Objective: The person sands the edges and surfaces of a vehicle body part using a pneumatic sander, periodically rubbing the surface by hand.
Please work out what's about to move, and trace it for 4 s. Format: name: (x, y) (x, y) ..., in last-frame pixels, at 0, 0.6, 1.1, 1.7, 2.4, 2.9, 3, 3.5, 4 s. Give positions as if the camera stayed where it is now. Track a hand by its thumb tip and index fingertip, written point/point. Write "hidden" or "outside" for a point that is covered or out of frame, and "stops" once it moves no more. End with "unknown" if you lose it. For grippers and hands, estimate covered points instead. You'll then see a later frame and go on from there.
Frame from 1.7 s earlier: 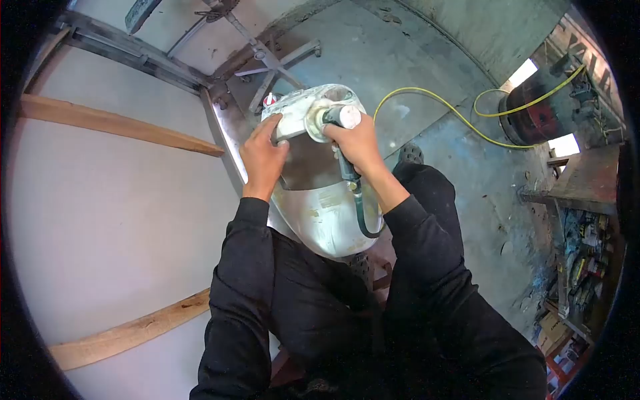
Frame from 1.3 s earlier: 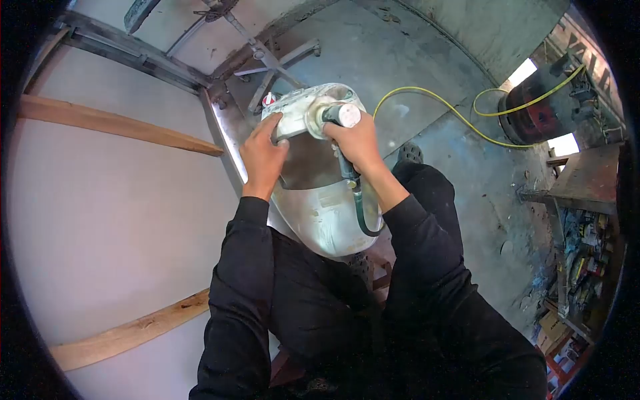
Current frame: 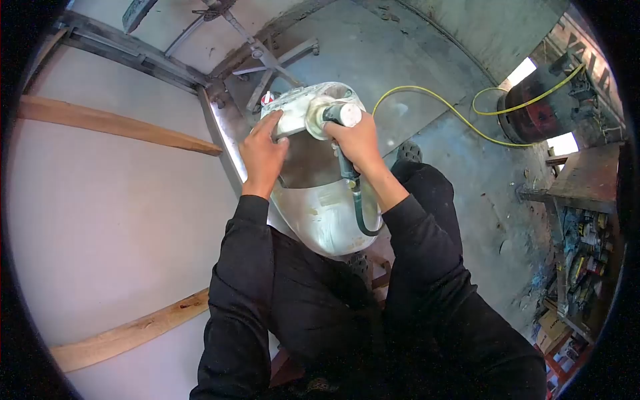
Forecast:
pneumatic sander: (336, 117) (320, 123) (319, 126) (368, 111) (360, 89) (359, 83) (359, 83) (355, 78) (358, 77)
silver vehicle body part: (319, 189) (318, 189) (319, 189) (322, 186) (325, 170) (325, 167) (326, 169) (318, 155) (316, 148)
left hand: (282, 139)/(279, 111) (282, 137)/(280, 109) (283, 136)/(280, 110) (292, 130)/(283, 99) (307, 127)/(295, 85) (329, 135)/(323, 97) (337, 147)/(339, 114) (295, 111)/(279, 82) (324, 109)/(315, 84)
right hand: (323, 125)/(328, 113) (313, 133)/(320, 116) (310, 134)/(318, 116) (356, 117)/(361, 116) (349, 93)/(353, 93) (347, 86)/(352, 86) (347, 87)/(352, 85) (343, 82)/(348, 83) (347, 81)/(352, 80)

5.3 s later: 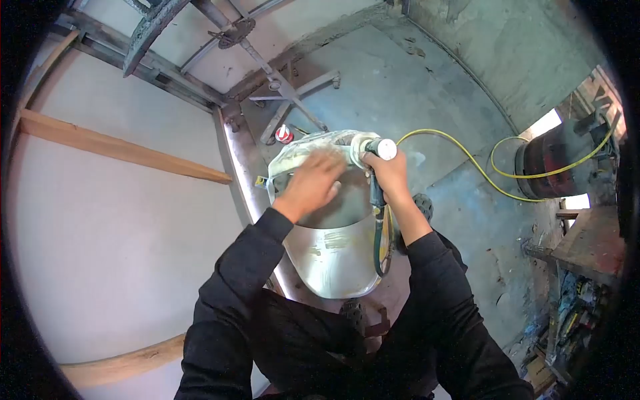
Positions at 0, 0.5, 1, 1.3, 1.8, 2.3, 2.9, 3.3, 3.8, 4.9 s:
pneumatic sander: (374, 151) (377, 150) (376, 150) (378, 147) (378, 148) (347, 158) (333, 160) (329, 160) (331, 161) (321, 164)
left hand: (337, 188)/(346, 161) (328, 190)/(311, 154) (338, 197)/(342, 159) (349, 194)/(345, 159) (355, 201)/(358, 171) (298, 186)/(279, 154) (298, 173)/(289, 146) stops
right hand: (364, 155)/(368, 150) (366, 156)/(372, 152) (366, 155)/(372, 149) (367, 153)/(374, 145) (366, 153)/(374, 145) (334, 164)/(340, 156) (321, 170)/(329, 155) (320, 168)/(327, 153) (320, 170)/(329, 153) (312, 172)/(321, 152)

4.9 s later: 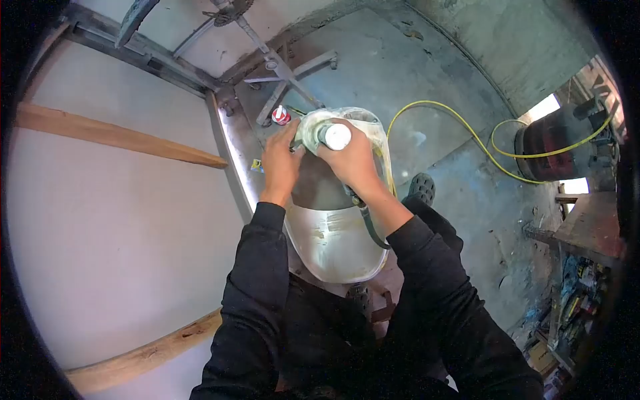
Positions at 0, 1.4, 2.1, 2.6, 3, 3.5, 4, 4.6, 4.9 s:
pneumatic sander: (329, 137) (341, 134) (335, 133) (328, 137) (331, 140) (330, 141) (330, 142) (345, 135) (331, 138)
right hand: (320, 145)/(328, 124) (332, 143)/(340, 127) (325, 143)/(333, 126) (320, 146)/(329, 127) (321, 149)/(331, 126) (319, 149)/(330, 128) (321, 151)/(333, 128) (334, 145)/(341, 127) (322, 148)/(331, 128)

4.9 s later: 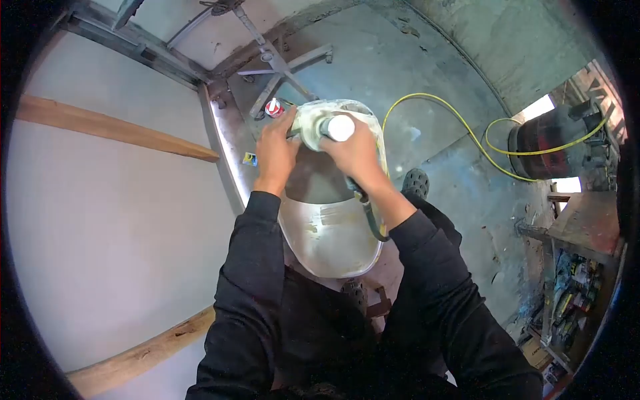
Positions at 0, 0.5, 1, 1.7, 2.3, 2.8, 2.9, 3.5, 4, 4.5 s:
pneumatic sander: (331, 129) (341, 126) (343, 126) (360, 122) (372, 121) (379, 123) (379, 124) (378, 125) (356, 126) (353, 128)
silver vehicle body part: (326, 204) (325, 204) (326, 204) (327, 204) (331, 204) (335, 202) stops
left hand: (300, 138)/(293, 108) (298, 138)/(293, 107) (299, 138)/(293, 108) (299, 117)/(292, 110) (305, 126)/(292, 113) (342, 158)/(337, 119) (344, 160)/(347, 122) (344, 167)/(345, 124) (304, 136)/(299, 107) (304, 136)/(301, 108)
right hand: (322, 139)/(331, 119) (330, 136)/(337, 118) (330, 136)/(336, 118) (351, 132)/(357, 120) (362, 126)/(372, 116) (369, 131)/(375, 122) (369, 130)/(376, 119) (369, 133)/(374, 121) (344, 132)/(347, 126) (340, 133)/(343, 127)

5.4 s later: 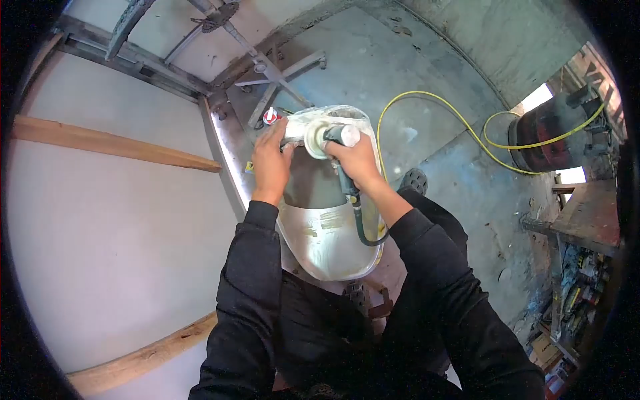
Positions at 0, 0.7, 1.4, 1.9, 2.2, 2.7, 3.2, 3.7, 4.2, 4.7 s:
pneumatic sander: (335, 138) (345, 136) (337, 133) (339, 131) (339, 132) (337, 129) (333, 129) (348, 127) stops
right hand: (326, 146)/(328, 139) (334, 142)/(337, 138) (328, 140)/(333, 136) (331, 137)/(336, 136) (329, 137)/(333, 136) (327, 137)/(331, 134) (325, 137)/(329, 133) (337, 132)/(340, 130) stops

